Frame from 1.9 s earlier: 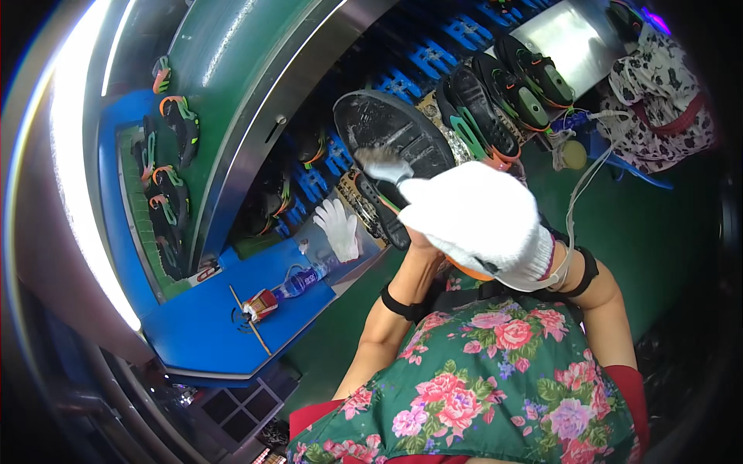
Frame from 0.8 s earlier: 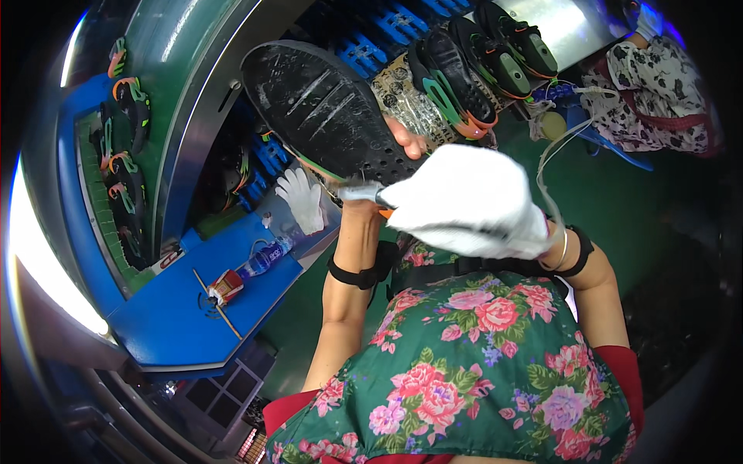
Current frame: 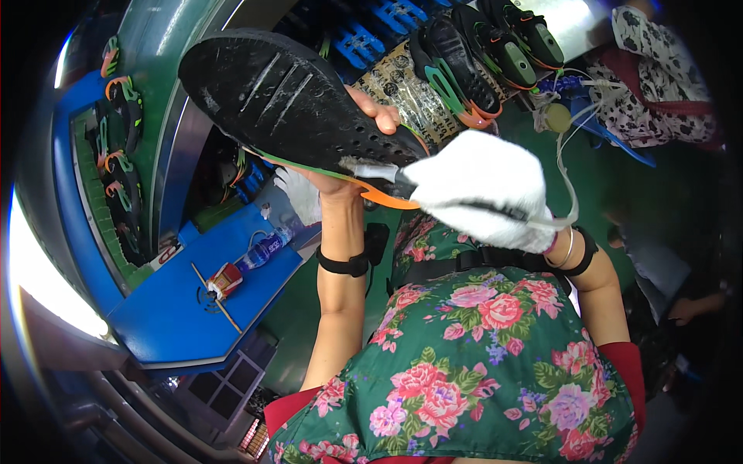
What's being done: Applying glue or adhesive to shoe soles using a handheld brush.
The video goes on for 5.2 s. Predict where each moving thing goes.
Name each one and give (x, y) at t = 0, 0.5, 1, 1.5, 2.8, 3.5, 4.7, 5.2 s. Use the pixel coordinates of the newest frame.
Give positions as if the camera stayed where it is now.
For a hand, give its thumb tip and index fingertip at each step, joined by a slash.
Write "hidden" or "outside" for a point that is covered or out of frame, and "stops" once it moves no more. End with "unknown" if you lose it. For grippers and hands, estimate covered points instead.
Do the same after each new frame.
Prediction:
glue brush with feed tube: (404, 177) (415, 172) (415, 158) (431, 164) (461, 168) (439, 186) (418, 88) (421, 64)
black sole with orange-green trim: (304, 116) (302, 102) (303, 91) (308, 94) (343, 82) (413, 93) (378, 106) (389, 81)
left hand: (265, 155)/(355, 105) (248, 141)/(352, 89) (238, 145)/(347, 73) (257, 128)/(357, 83) (268, 122)/(399, 81) (297, 72)/(443, 52) (351, 116)/(383, 99) (335, 95)/(411, 54)
right hand: (435, 207)/(424, 194) (445, 195)/(439, 181) (441, 187)/(441, 178) (457, 178)/(454, 168) (482, 192)/(481, 180) (469, 219)/(455, 214) (445, 106)/(433, 88) (464, 105)/(452, 79)

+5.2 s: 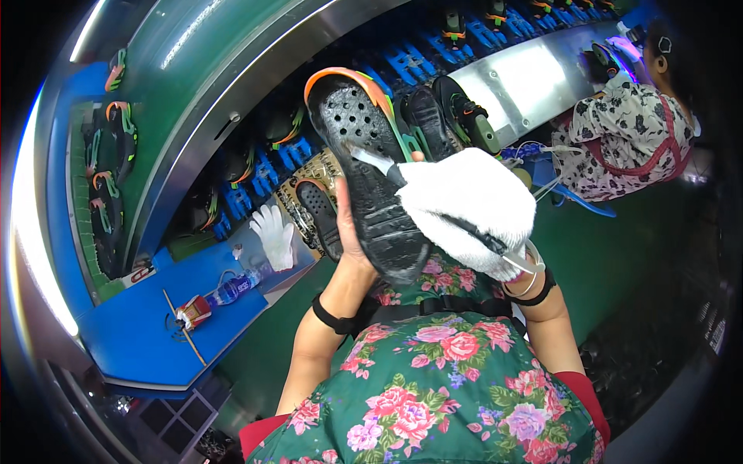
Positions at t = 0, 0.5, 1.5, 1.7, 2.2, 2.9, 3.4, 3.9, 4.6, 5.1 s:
glue brush with feed tube: (397, 174) (359, 194) (369, 225) (373, 176) (391, 185) (385, 240) (406, 220) (391, 289) (415, 212) (397, 296)
black sole with orange-green trim: (371, 174) (370, 170) (339, 154) (342, 162) (357, 160) (328, 154) (328, 155) (366, 152) (382, 163) (362, 183)
left hand: (324, 180)/(395, 150) (345, 195)/(399, 177) (310, 178)/(398, 140) (313, 173)/(381, 131) (329, 179)/(401, 140) (302, 172)/(384, 123) (284, 174)/(363, 117) (297, 151)/(396, 135) (337, 159)/(396, 151) (321, 182)/(388, 171)
right hand: (428, 211)/(420, 191) (402, 217)/(378, 192) (403, 252)/(386, 233) (405, 231)/(388, 204) (409, 245)/(396, 219) (412, 262)/(404, 251) (424, 257)/(418, 239) (416, 299)/(408, 291) (434, 232)/(430, 219) (425, 292)/(417, 279)

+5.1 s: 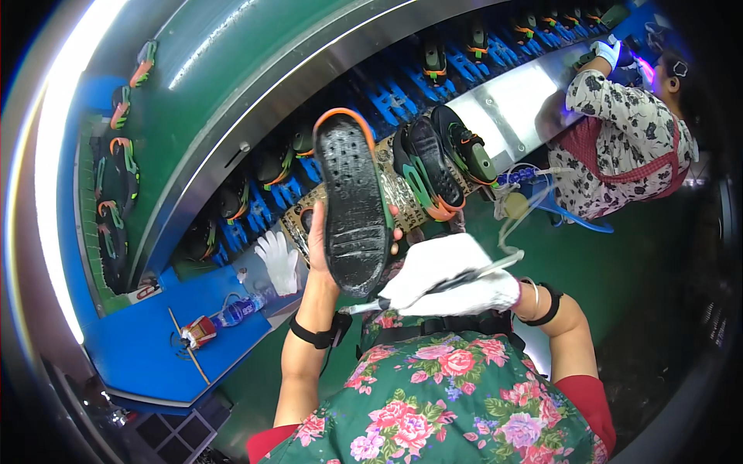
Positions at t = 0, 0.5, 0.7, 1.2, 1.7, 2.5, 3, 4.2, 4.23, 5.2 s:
glue brush with feed tube: (385, 304) (456, 232) (435, 235) (414, 239) (418, 235) (439, 217) (508, 191) (499, 226) (497, 226) (347, 172)
black sole with orange-green trim: (353, 200) (255, 223) (191, 197) (168, 126) stops
black sole with orange-green trim: (437, 162) (437, 162) (437, 162) (437, 162) (437, 162) (437, 162) (437, 162) (455, 147) (448, 153) (369, 210)
left hand: (312, 201)/(374, 186) (206, 266)/(270, 205) (154, 233)/(196, 167) (166, 184)/(133, 196) (149, 93)/(137, 86) (254, 4)/outside outside (429, 110)/(422, 100) (419, 108)/(411, 99) (297, 204)/(365, 169)
right hand: (412, 299)/(404, 287) (474, 230)/(465, 218) (453, 228)/(440, 216) (426, 230)/(415, 221) (434, 229)/(423, 220) (454, 215)/(445, 206) (521, 196)/(514, 182) (510, 229)/(499, 218) (509, 230)/(499, 219) (374, 192)/(359, 168)

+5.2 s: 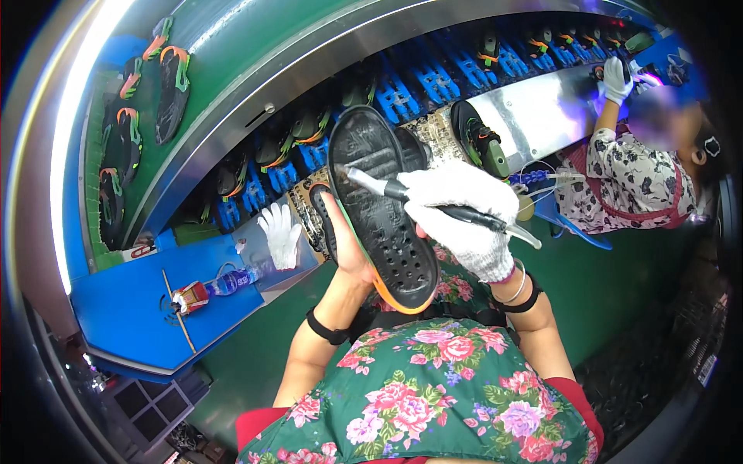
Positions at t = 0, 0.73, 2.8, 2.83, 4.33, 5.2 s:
glue brush with feed tube: (397, 190) (379, 186) (398, 234) (402, 229) (418, 224) (425, 234)
black sole with orange-green trim: (381, 211) (359, 179) (316, 171) (314, 169) (313, 158) (315, 134)
left hand: (313, 196)/(393, 177) (311, 211)/(369, 184) (260, 207)/(362, 162) (258, 207)/(360, 161) (262, 195)/(375, 154) (249, 189)/(410, 159)
right hand: (419, 213)/(411, 191) (388, 231)/(378, 214) (415, 262)/(411, 245) (418, 258)/(415, 240) (435, 241)/(439, 233) (438, 258)/(441, 248)

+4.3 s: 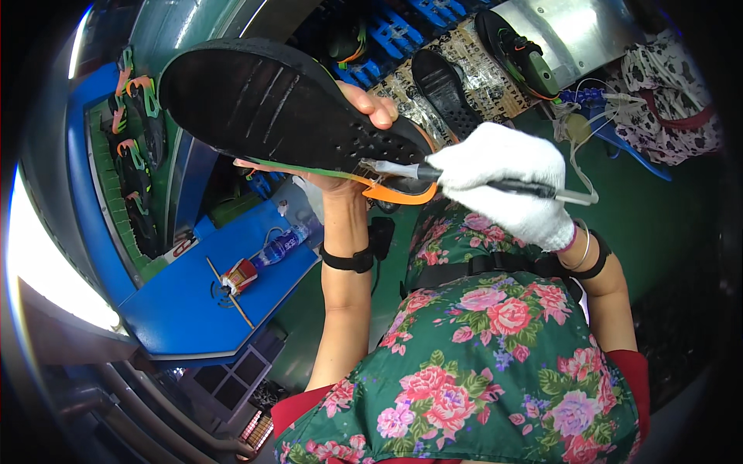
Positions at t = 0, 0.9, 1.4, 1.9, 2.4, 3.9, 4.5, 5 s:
glue brush with feed tube: (427, 173) (439, 184) (418, 198) (464, 174) (463, 183) (460, 161) (467, 144) (479, 120)
black sole with orange-green trim: (300, 118) (296, 91) (314, 85) (326, 72) (353, 85) (389, 120) (424, 129) (431, 115)
left hand: (241, 182)/(343, 100) (220, 185)/(386, 94) (227, 160)/(376, 74) (233, 140)/(386, 50) (234, 138)/(411, 82) (323, 100)/(416, 89) (408, 134)/(424, 107) (385, 116)/(470, 86)
right hand: (455, 191)/(455, 182) (462, 213)/(461, 201) (467, 222)/(462, 215) (484, 211)/(486, 202) (480, 214)/(480, 199) (484, 160)/(469, 148) (486, 171)/(480, 154) (509, 159)/(499, 131)

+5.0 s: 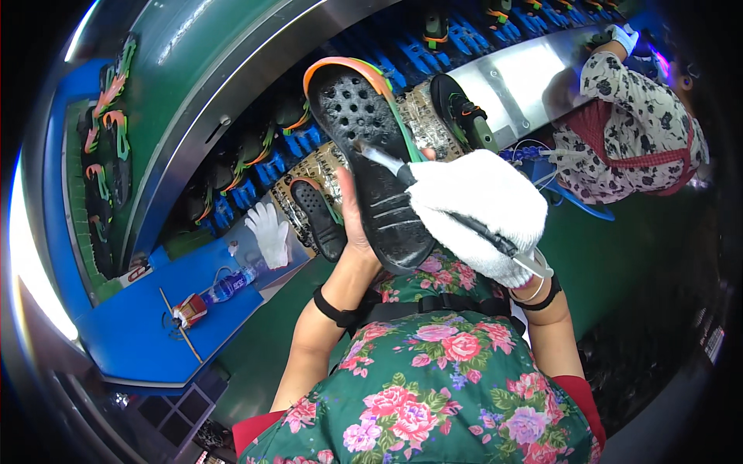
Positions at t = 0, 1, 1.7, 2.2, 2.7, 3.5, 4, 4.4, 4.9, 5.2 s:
glue brush with feed tube: (406, 174) (379, 167) (371, 239) (388, 214) (384, 265) (400, 88) (449, 215) (429, 207) (398, 210) (393, 211)
black sole with orange-green trim: (371, 168) (350, 151) (315, 140) (312, 135) (366, 146) (378, 163) (257, 184) (189, 214) (133, 127) (128, 121)
left hand: (330, 168)/(410, 142) (308, 168)/(392, 128) (273, 154)/(340, 93) (264, 149)/(348, 92) (298, 138)/(393, 120) (329, 161)/(397, 148) (215, 228)/(277, 158) (164, 265)/(200, 195) (124, 216)/(150, 178) (140, 151)/(103, 179)
right hand: (433, 208)/(423, 183) (406, 212)/(387, 202) (402, 254)/(394, 245) (405, 243)/(400, 235) (413, 288)/(402, 280) (428, 122)/(408, 106) (474, 213)/(471, 200) (446, 206)/(435, 192) (415, 207)/(405, 194) (412, 208)/(399, 194)

